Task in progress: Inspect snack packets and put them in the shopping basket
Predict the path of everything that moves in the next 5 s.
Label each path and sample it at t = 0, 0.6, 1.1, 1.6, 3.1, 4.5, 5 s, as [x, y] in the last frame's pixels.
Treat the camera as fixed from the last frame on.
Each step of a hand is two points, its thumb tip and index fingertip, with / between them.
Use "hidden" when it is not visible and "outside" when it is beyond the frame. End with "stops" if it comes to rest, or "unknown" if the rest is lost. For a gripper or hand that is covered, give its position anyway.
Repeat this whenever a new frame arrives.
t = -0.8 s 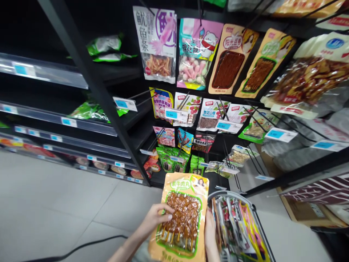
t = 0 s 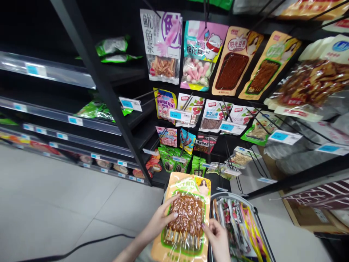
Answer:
stack of orange skewer snack packets: [183, 218] [186, 219] [182, 219] [186, 217] [185, 221] [172, 219] [175, 221]
orange skewer snack packet: hidden hidden hidden hidden [186, 223] [204, 222] [206, 221]
left hand: [177, 213]/[179, 196] [176, 209]/[179, 193] [178, 208]/[182, 209] [165, 203]/[174, 211] [178, 208]/[176, 214] [174, 207]/[174, 199] unknown
right hand: [203, 223]/[210, 234] [212, 223]/[215, 234] unknown

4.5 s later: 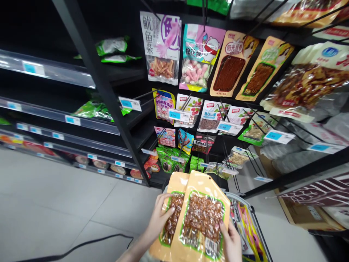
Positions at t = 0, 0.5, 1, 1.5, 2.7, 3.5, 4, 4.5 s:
stack of orange skewer snack packets: [171, 217] [174, 219] [176, 221] [178, 220] [179, 221] [168, 220] [176, 220] [169, 220]
orange skewer snack packet: hidden hidden hidden hidden [180, 224] [198, 224] [210, 225] [221, 226]

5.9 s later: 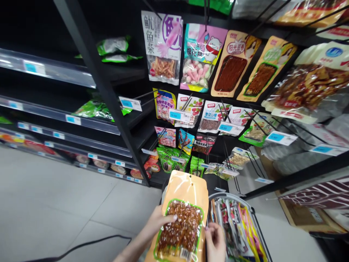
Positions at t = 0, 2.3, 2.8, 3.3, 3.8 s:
stack of orange skewer snack packets: [181, 221] [172, 217] [179, 218] [183, 221] [184, 222]
orange skewer snack packet: hidden [215, 227] [210, 219] hidden hidden
left hand: [177, 218]/[179, 209] [162, 215]/[166, 203] [172, 217]/[175, 207] [178, 221]/[175, 218] [179, 213]/[180, 215]
right hand: [207, 226]/[209, 226] [231, 237]/[231, 237] [206, 223]/[205, 222] [210, 223]/[212, 216] [205, 226]/[206, 231]

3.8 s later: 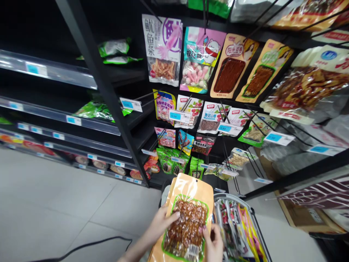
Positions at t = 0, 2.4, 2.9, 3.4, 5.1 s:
stack of orange skewer snack packets: [184, 222] [175, 222] [179, 222] [183, 223] [177, 222]
orange skewer snack packet: [186, 224] [211, 226] hidden hidden hidden
left hand: [179, 212]/[180, 215] [165, 215]/[169, 205] [170, 215]/[172, 208] [175, 217]/[178, 210] [166, 213]/[168, 207]
right hand: [205, 226]/[206, 231] [213, 231]/[214, 236] [204, 223]/[203, 229] unknown

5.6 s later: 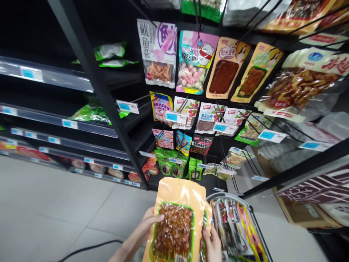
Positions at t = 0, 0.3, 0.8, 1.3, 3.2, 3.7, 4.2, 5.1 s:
stack of orange skewer snack packets: [176, 225] [182, 226] [184, 228] [184, 228] [174, 224] [178, 224] [186, 228] [184, 226]
orange skewer snack packet: hidden hidden hidden hidden [219, 232] [210, 227] hidden hidden
left hand: [165, 217]/[169, 210] [174, 219]/[175, 212] [178, 220]/[176, 209] [176, 218]/[180, 217] [163, 210]/[164, 209] [170, 211]/[172, 210] [179, 217]/[182, 212] [178, 225]/[181, 215]
right hand: [205, 228]/[203, 224] [206, 227]/[203, 223] [207, 229]/[209, 228] [206, 229]/[207, 236] [234, 237]/[234, 239] [209, 225]/[208, 223] [205, 231]/[212, 218] [199, 229]/[205, 225]

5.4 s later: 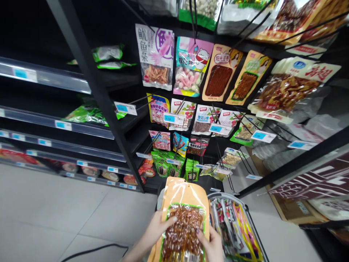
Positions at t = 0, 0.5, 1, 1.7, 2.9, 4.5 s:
stack of orange skewer snack packets: [183, 225] [179, 226] [186, 207] [176, 210] [206, 219] [197, 210]
left hand: [175, 215]/[176, 215] [174, 221]/[177, 209] [178, 197]/[177, 177] [172, 198]/[169, 182] [193, 219]/[192, 203] [182, 197]/[184, 187]

